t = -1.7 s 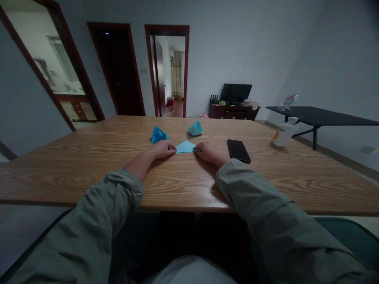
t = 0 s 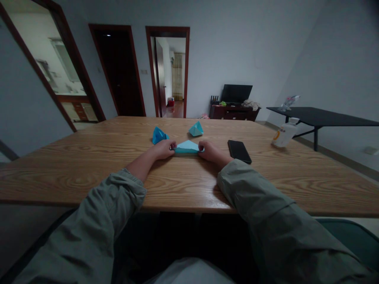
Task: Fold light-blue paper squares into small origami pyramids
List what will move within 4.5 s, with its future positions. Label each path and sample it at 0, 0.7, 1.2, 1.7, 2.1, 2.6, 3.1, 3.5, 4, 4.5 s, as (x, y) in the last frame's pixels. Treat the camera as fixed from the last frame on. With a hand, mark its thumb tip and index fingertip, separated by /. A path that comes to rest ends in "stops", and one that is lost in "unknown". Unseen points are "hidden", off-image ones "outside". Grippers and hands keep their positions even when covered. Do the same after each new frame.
light-blue origami paper: (187, 148) (187, 146) (187, 138) (190, 137) (191, 139) (190, 138) (191, 139) (192, 138) (189, 130) (189, 133)
left hand: (173, 152)/(176, 150) (173, 148)/(173, 147) (173, 142)/(170, 141) (175, 138)/(167, 137) (175, 134)/(169, 135) (179, 137)/(176, 137) (179, 136)/(176, 141) (179, 135)/(175, 140) (177, 129)/(173, 133) (188, 137)/(186, 134)
right hand: (201, 153)/(200, 151) (204, 151)/(203, 151) (205, 147)/(205, 147) (204, 137)/(207, 136) (205, 138)/(204, 136) (203, 138)/(204, 136) (205, 135)/(204, 136) (209, 131)/(204, 135) (202, 134)/(204, 134) (196, 136)/(196, 135)

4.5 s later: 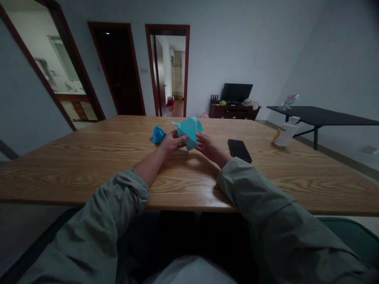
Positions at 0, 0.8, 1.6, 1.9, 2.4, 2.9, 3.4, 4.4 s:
light-blue origami paper: (189, 132) (191, 127) (191, 128) (193, 127) (201, 123) (201, 122) (201, 126) (178, 129)
left hand: (189, 136)/(187, 133) (187, 134)/(182, 133) (195, 141)/(191, 135) (190, 138)/(189, 136) (194, 140)/(184, 130) (190, 136)/(187, 130) (189, 137)/(186, 138) (175, 125)/(178, 126)
right hand: (197, 134)/(197, 134) (195, 136)/(196, 134) (187, 143)/(185, 138) (194, 137)/(193, 136) (196, 136)/(196, 136) (193, 138)/(192, 139) (194, 137)/(193, 141) (193, 138)/(194, 135)

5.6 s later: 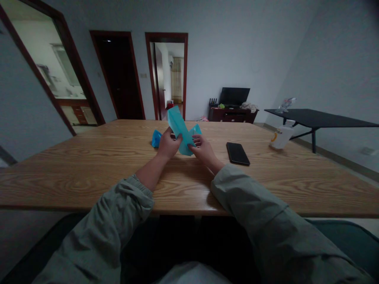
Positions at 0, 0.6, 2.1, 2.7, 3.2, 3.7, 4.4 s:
light-blue origami paper: (181, 132) (190, 132) (186, 132) (186, 149) (184, 154) (186, 164) (186, 165)
left hand: (182, 135)/(179, 133) (182, 134)/(180, 135) (162, 132)/(158, 133) (168, 145)/(165, 142) unknown
right hand: (189, 145)/(191, 138) (197, 139)/(196, 141) (215, 135)/(215, 136) (213, 149)/(212, 146) (189, 140)/(184, 139) (179, 152)/(180, 147) (192, 151)/(196, 146)

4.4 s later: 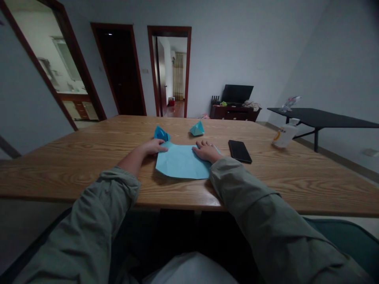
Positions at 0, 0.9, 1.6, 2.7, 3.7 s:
left hand: (169, 152)/(167, 149) (166, 148)/(165, 146) (163, 147)/(160, 147) stops

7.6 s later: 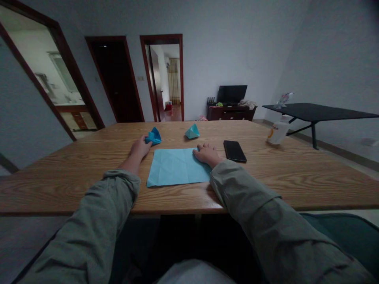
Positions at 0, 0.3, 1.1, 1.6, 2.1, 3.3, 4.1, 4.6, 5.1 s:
darker blue origami boat: (154, 137) (157, 131) (181, 136) (182, 138) (182, 136) (181, 141) (185, 139) (185, 142) (183, 144)
left hand: (152, 142)/(148, 137) (153, 138)/(151, 137) (178, 137)/(171, 127) (180, 137)/(180, 139) (178, 142)/(180, 136) (174, 143)/(178, 135) (178, 139)/(178, 134) (184, 147)/(182, 140) (185, 147)/(183, 140)
right hand: (195, 150)/(199, 147) (192, 146)/(194, 142) (188, 137)/(191, 139) (188, 135)/(189, 142) (191, 136)/(192, 129) (190, 143)/(187, 131) (184, 147)/(183, 143) (184, 145)/(182, 145) (187, 143)/(181, 141)

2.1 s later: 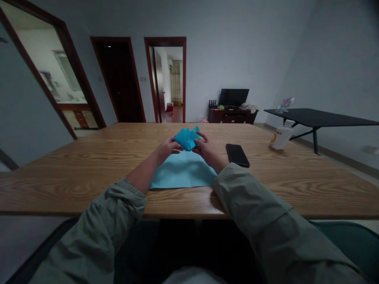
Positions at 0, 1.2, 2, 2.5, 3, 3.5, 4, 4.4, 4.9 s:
darker blue origami boat: (187, 139) (186, 144) (190, 142) (189, 146) (188, 148) (184, 150) (186, 147) (187, 142) (184, 144)
left hand: (182, 145)/(184, 139) (178, 146)/(182, 138) (182, 142)/(182, 136) (188, 151)/(185, 143) (189, 150)/(186, 143) (188, 152)/(185, 144) (185, 149)/(181, 148) (183, 144)/(181, 144) (170, 145)/(174, 138)
right hand: (195, 140)/(196, 132) (194, 146)/(191, 134) (188, 150)/(187, 146) (188, 149)/(185, 148) (191, 146)/(184, 144) (188, 148)/(191, 149) (189, 147)/(193, 146) (190, 144)/(192, 144) (201, 148)/(199, 142)

